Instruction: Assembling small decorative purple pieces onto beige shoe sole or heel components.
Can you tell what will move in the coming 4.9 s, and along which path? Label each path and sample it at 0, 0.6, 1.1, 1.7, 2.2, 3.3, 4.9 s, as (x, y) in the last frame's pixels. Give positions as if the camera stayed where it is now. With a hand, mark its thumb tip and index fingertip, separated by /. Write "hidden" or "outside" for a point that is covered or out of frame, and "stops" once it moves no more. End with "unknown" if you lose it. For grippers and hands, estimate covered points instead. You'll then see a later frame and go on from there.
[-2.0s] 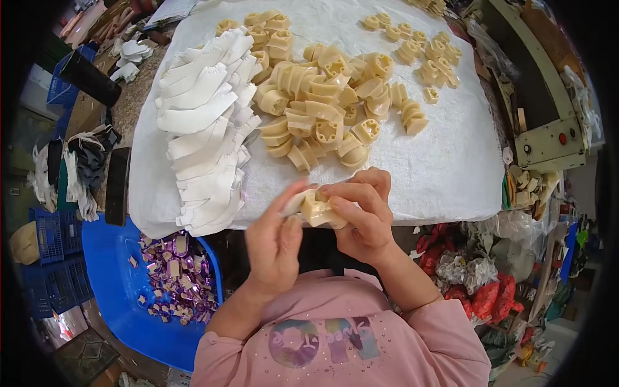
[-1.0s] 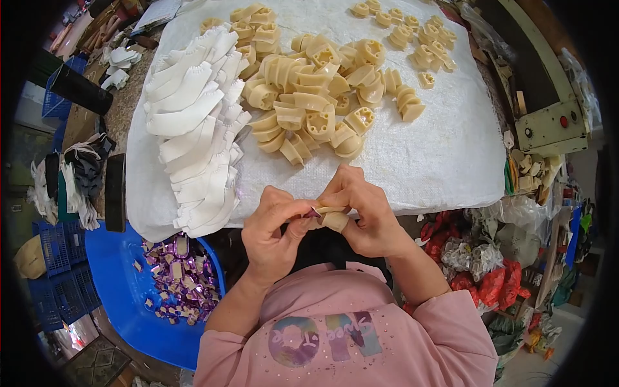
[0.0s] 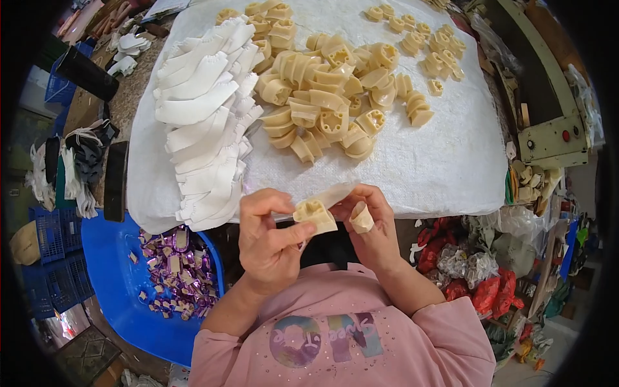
beige plastic heel block: (314, 216) (329, 207) (325, 230) (326, 210) (330, 214) (336, 232) (324, 209)
purple foil strip with white backing: (331, 196) (335, 206) (319, 230) (313, 205) (334, 211) (329, 230) (319, 208)
left hand: (307, 224)/(311, 223) (316, 219)/(323, 210) (321, 232)/(314, 239) (322, 206)/(315, 199) (325, 212)/(316, 208) (321, 226)/(313, 166) (328, 223)/(318, 185)
right hand: (347, 207)/(336, 199) (350, 214)/(332, 199) (330, 227)/(318, 197) (329, 204)/(330, 194) (336, 219)/(335, 200) (325, 204)/(314, 210) (338, 188)/(330, 193)

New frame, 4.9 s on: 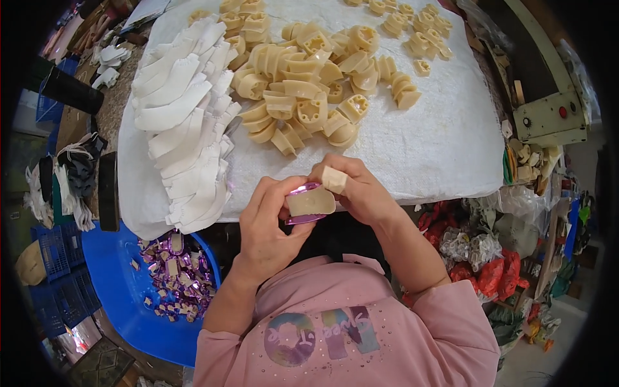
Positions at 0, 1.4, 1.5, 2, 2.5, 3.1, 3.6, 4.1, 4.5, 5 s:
beige plastic heel block: (310, 202) (297, 197) (296, 201) (283, 211) hidden hidden hidden hidden hidden hidden
purple foil strip with white backing: (306, 201) (301, 185) (303, 194) (283, 208) hidden hidden hidden hidden hidden hidden
beige plastic heel block: (341, 132) (341, 132) (341, 132) (341, 132) (341, 132) (341, 132) (341, 132) (341, 132) (341, 132) (355, 143)
purple foil strip with white backing: hidden hidden hidden hidden hidden (194, 220) (198, 218) (282, 167) (296, 191) (295, 177)
beige plastic heel block: (335, 124) (335, 124) (335, 124) (335, 124) (335, 124) (335, 124) (335, 124) (335, 124) (335, 124) (347, 135)
left hand: (316, 216)/(302, 178) (314, 199)/(289, 191) (312, 208)/(297, 194) (287, 223)/(277, 214) (157, 268)/(145, 264) (181, 212)/(173, 201) (179, 218)/(183, 209) (182, 222)/(170, 202) (278, 200)/(288, 179) (288, 179)/(306, 170)
right hand: (323, 179)/(317, 185) (321, 186)/(301, 176) (324, 203)/(298, 180) (281, 220)/(290, 199) (239, 201)/(218, 194) (198, 221)/(188, 219) (227, 201)/(210, 203) (306, 158)/(309, 148) (334, 184)/(333, 163) (368, 159)/(360, 140)

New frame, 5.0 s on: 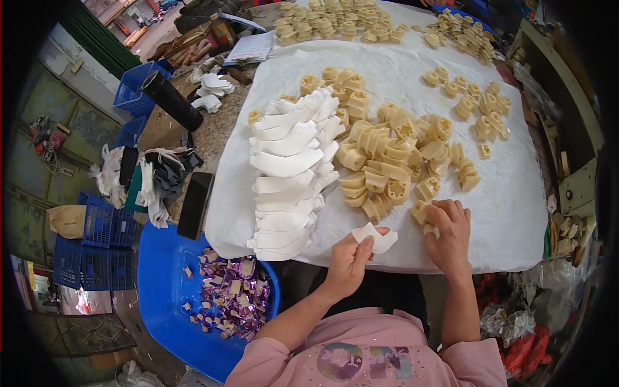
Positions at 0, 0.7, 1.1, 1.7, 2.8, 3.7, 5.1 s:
beige plastic heel block: (424, 216) (437, 222) (445, 225) (467, 206) (395, 260) (385, 251) (390, 268)
purple foil strip with white backing: (374, 237) (410, 232) (446, 248) (448, 232) (360, 239) (366, 247) (383, 261)
beige plastic heel block: (419, 209) (432, 215) (439, 218) (442, 212) stops
beige plastic heel block: hidden hidden hidden (467, 195) (453, 184) stops
left hand: (369, 238)/(383, 233) (407, 232)/(421, 227) (443, 247)/(460, 233) (434, 240)/(449, 222) (354, 243)/(375, 231) (367, 255)/(380, 237) (387, 262)/(382, 257)
right hand: (432, 231)/(428, 214) (448, 217)/(441, 198) (439, 226)/(447, 207) (472, 210)/(475, 192) (399, 260)/(410, 247) (392, 253)/(396, 244) (393, 271)/(391, 266)

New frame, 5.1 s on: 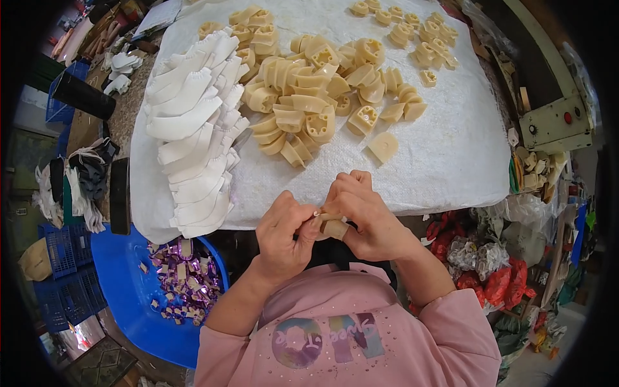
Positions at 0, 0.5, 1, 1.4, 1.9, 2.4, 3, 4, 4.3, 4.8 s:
beige plastic heel block: (328, 223) (297, 202) (322, 227) (329, 212) (332, 237) (326, 212) (334, 216) (327, 225) (328, 236) (314, 217)
purple foil strip with white backing: (317, 216) (306, 184) (332, 207) (319, 222) (321, 234) (311, 207) (320, 214) (319, 213) (330, 246) (306, 212)
left hand: (322, 216)/(315, 212) (291, 214)/(291, 211) (315, 233)/(314, 234) (322, 226)/(323, 223) (321, 238)/(317, 242) (318, 212)/(311, 208) (329, 213)/(321, 209) (308, 223)/(317, 176) (313, 231)/(318, 185) (309, 213)/(305, 183)
right hand: (334, 225)/(328, 221) (320, 228)/(320, 213) (355, 202)/(336, 198) (347, 212)/(329, 204) (337, 226)/(325, 202) (336, 203)/(325, 188) (332, 215)/(335, 203) (331, 198)/(319, 195) (315, 220)/(310, 219) (323, 224)/(304, 196)

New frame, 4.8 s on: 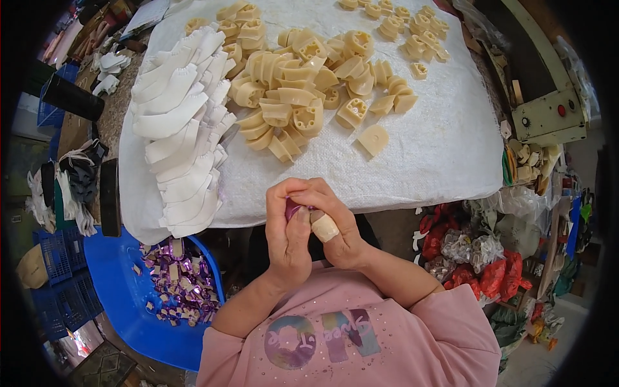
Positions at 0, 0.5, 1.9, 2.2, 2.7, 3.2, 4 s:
beige plastic heel block: (302, 213) (297, 199) (305, 205) (301, 204) (190, 234) hidden hidden
purple foil strip with white backing: (294, 208) (284, 195) (310, 194) (304, 193) (193, 226) hidden hidden
left hand: (297, 208)/(292, 178) (260, 209)/(282, 156) (321, 206)/(295, 191) (315, 199)/(290, 192) (203, 232)/(178, 227) (165, 241)/(148, 233) (178, 180)/(152, 163)
right hand: (312, 219)/(291, 191) (312, 198)/(305, 169) (320, 187)/(305, 185) (314, 191)/(299, 182) (269, 197)/(255, 179) (224, 192)/(209, 178) (191, 131)/(172, 123)

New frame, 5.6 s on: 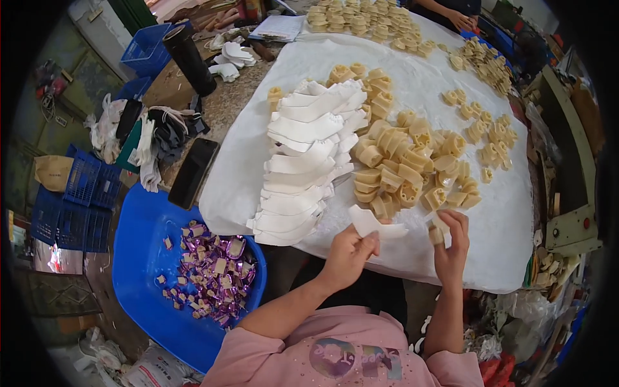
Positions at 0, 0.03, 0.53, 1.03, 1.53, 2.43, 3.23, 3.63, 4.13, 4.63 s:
beige plastic heel block: (440, 222) (439, 223) (441, 220) (447, 246) (435, 250) (392, 258) (386, 248) (391, 261) (388, 271) (374, 246)
purple foil strip with white backing: (375, 225) (375, 224) (366, 227) (373, 230) (367, 227) (374, 241) (379, 247) (384, 256) (379, 264) (393, 229)
left hand: (378, 238)/(389, 229) (374, 234)/(387, 227) (361, 227)/(374, 217) (368, 235)/(380, 223) (360, 227)/(373, 222) (374, 248)/(388, 235) (375, 252)/(381, 237) (382, 256)/(383, 242) (392, 262)/(384, 262) (367, 252)/(375, 250)
right hand: (431, 236)/(434, 220) (438, 231)/(442, 215) (447, 230)/(449, 215) (445, 263)/(446, 235) (430, 261)/(450, 238) (401, 251)/(417, 245) (389, 264)/(395, 260) (393, 262)/(396, 254) (387, 274)/(390, 267) (405, 265)/(403, 250)

